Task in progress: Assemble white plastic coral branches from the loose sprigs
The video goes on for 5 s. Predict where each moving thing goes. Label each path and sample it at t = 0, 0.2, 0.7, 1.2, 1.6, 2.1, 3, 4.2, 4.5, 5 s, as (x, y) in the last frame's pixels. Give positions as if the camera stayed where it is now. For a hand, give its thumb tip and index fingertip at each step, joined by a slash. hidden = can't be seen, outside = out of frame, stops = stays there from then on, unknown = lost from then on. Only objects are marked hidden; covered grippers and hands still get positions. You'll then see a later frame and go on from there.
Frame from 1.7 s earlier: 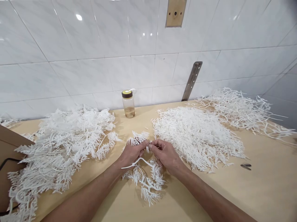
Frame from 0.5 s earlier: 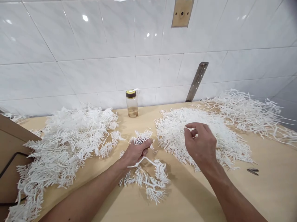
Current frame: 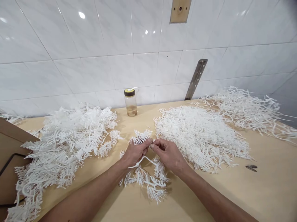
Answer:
white plastic coral branch: (146, 168) (146, 169) (145, 171) (145, 168) (145, 170) (144, 171) (142, 173) (144, 173) (144, 174) (145, 170)
left hand: (153, 137)/(144, 154) (153, 138)/(144, 154) (153, 138)/(145, 151) (150, 136)/(147, 148) (153, 139)/(146, 152) (154, 141)/(147, 149) (159, 151)/(148, 158) (159, 149)/(151, 151) (160, 153)/(156, 150) (156, 142)/(152, 147)
right hand: (151, 144)/(151, 149) (151, 145)/(154, 151) (152, 151)/(153, 154) (154, 146)/(154, 148) (153, 145)/(152, 145) (151, 149)/(151, 150) (189, 125)/(188, 123) (155, 142)/(154, 144) (154, 145)/(154, 144) (156, 139)/(158, 141)

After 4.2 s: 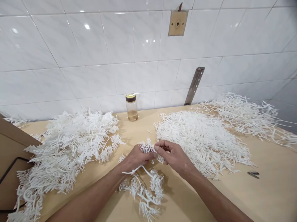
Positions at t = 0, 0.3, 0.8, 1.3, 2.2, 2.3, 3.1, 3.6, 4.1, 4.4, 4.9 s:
left hand: (160, 153)/(152, 155) (161, 158)/(157, 155) (156, 147)/(153, 152) (160, 153)/(158, 155) (158, 150)/(148, 157) (159, 151)/(150, 157) (160, 154)/(156, 157) (159, 153)/(151, 158) (161, 154)/(152, 159) (160, 151)/(154, 156) (159, 152)/(154, 155)
right hand: (156, 147)/(155, 149) (155, 150)/(155, 149) (157, 144)/(159, 146) (159, 142)/(160, 145) (159, 149)/(158, 153) (159, 148)/(158, 153) (160, 148)/(160, 154) (162, 153)/(162, 158) (160, 151)/(159, 155) (160, 150)/(158, 153) (194, 130)/(194, 130)

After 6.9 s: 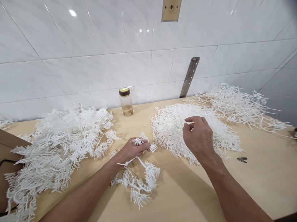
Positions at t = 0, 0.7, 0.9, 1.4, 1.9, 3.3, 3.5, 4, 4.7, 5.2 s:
small white plastic sprig: (189, 123) (152, 145) (151, 146) hidden hidden hidden hidden hidden hidden hidden
small white plastic sprig: hidden hidden hidden hidden hidden hidden (180, 126) (150, 146) (151, 142) (151, 143)
left hand: (153, 144)/(149, 149) (151, 140)/(149, 151) (150, 139)/(143, 152) (154, 142)/(145, 150) (152, 141)/(147, 149) (149, 141)/(145, 147) (150, 139)/(143, 148) (151, 140)/(145, 148) (155, 145)/(150, 149) (150, 142)/(144, 148)
right hand: (186, 125)/(184, 122) (154, 144)/(152, 148) (154, 146)/(153, 149) (153, 148)/(153, 152) (152, 149)/(154, 153) (166, 130)/(168, 134) (174, 127)/(175, 126) (152, 146)/(151, 149) (150, 141)/(151, 145) (151, 140)/(153, 147)

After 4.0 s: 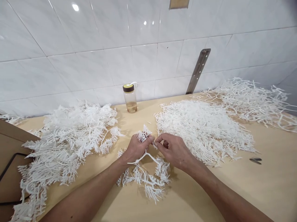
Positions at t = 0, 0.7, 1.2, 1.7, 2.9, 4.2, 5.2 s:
left hand: (157, 137)/(150, 145) (161, 143)/(155, 146) (156, 140)/(149, 146) (157, 137)/(148, 145) (156, 135)/(151, 146) (156, 139)/(151, 146) (155, 138)/(152, 148)
right hand: (157, 143)/(156, 147) (156, 138)/(156, 142) (156, 137)/(158, 144) (156, 142)/(156, 148) (155, 143)/(155, 147) (155, 147)/(156, 150) (157, 138)/(160, 144)

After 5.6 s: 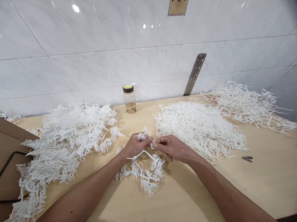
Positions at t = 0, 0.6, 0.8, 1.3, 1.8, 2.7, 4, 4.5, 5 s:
white plastic coral branch: (144, 162) (146, 162) (141, 157) (143, 158) (144, 158) (144, 158) (135, 156) (136, 154) (145, 168)
left hand: (156, 137)/(150, 147) (154, 137)/(149, 144) (149, 133)/(146, 141) (152, 133)/(149, 143) (151, 134)/(148, 143) (148, 133)/(147, 142) (145, 138)/(140, 145) (149, 136)/(143, 145) (162, 149)/(153, 162)
right hand: (153, 144)/(160, 152) (154, 148)/(157, 151) (156, 144)/(159, 149) (154, 142)/(154, 146) (155, 141)/(154, 142) (156, 142)/(156, 148) (158, 149)/(158, 154) (198, 110)/(206, 101) (201, 111)/(198, 112)

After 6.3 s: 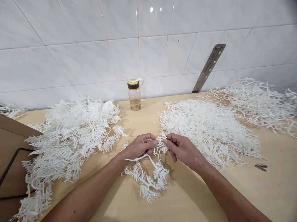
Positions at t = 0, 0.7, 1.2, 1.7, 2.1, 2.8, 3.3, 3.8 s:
white plastic coral branch: (148, 166) (148, 162) (147, 158) (146, 158) (149, 154) (156, 161) (158, 163) (158, 165)
left hand: (162, 141)/(158, 144) (158, 139)/(156, 144) (154, 135)/(153, 140) (153, 135)/(153, 140) (157, 139)/(154, 138) (166, 137)/(167, 133) (167, 136)/(162, 139) (165, 135)/(160, 139)
right hand: (164, 140)/(165, 147) (168, 136)/(163, 137) (164, 143)/(160, 140) (165, 139)/(163, 141) (168, 136)/(172, 143) (168, 137)/(166, 141) (166, 136)/(164, 139) (162, 136)/(161, 137)

